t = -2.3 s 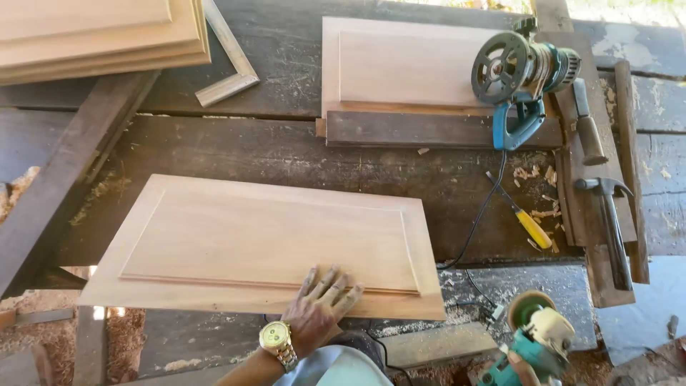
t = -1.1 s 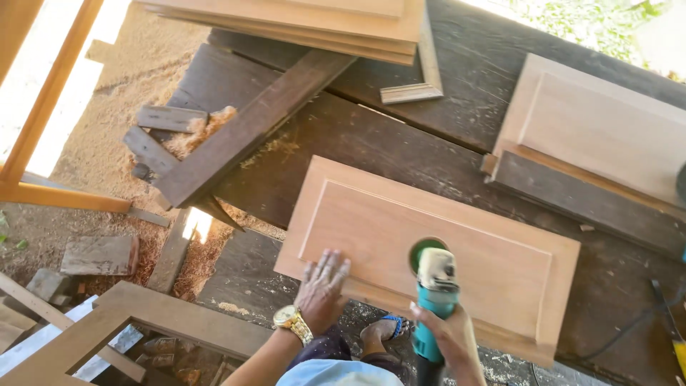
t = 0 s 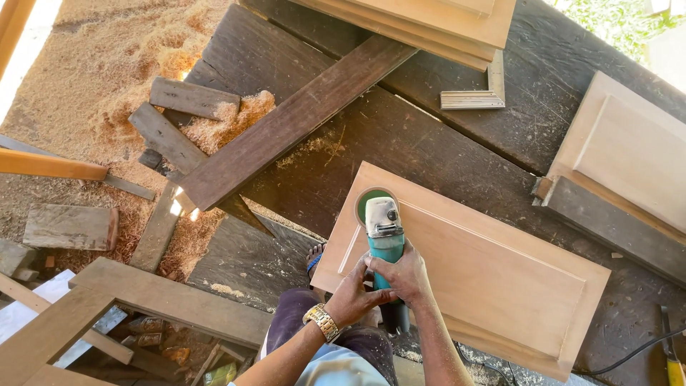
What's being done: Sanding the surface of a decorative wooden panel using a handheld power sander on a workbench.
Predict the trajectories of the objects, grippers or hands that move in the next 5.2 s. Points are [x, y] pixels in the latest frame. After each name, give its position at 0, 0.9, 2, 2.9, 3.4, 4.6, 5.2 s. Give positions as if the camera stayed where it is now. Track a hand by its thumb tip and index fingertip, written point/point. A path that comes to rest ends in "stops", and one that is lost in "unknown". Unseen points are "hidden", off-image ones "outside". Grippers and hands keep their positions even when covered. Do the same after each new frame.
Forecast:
teal handheld disc sander: [385, 241] [418, 258] [487, 300] [527, 330] [520, 338] [437, 290] [386, 261]
left hand: [396, 296]/[381, 257] [428, 314]/[411, 269] [492, 358]/[472, 312] outside/[506, 341] outside/[502, 343] [444, 350]/[426, 303] [395, 319]/[381, 280]
right hand: [370, 259]/[384, 246] [403, 274]/[414, 262] [474, 314]/[479, 303] [516, 341]/[513, 331] [505, 349]/[501, 340] [421, 308]/[431, 291] [370, 282]/[386, 264]

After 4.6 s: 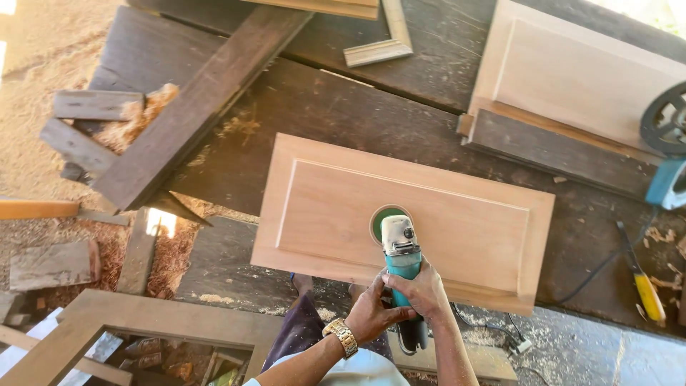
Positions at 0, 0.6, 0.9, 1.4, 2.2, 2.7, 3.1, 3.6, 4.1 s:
teal handheld disc sander: [402, 257] [345, 239] [333, 240] [328, 260] [361, 284] [407, 292] [437, 298] [477, 306] [510, 320]
left hand: [414, 313]/[396, 272] [360, 292]/[346, 259] [349, 292]/[338, 264] [343, 314]/[333, 281] [372, 343]/[360, 294] [413, 351]/[401, 312] [443, 357]/[432, 319] [480, 365]/[467, 316] [507, 377]/[491, 336]
right hand: [386, 277]/[400, 261] [332, 262]/[349, 243] [320, 262]/[338, 243] [315, 283]/[334, 260] [346, 305]/[364, 284] [392, 311]/[406, 291] [424, 315]/[433, 298] [462, 320]/[466, 310] [495, 331]/[492, 323]

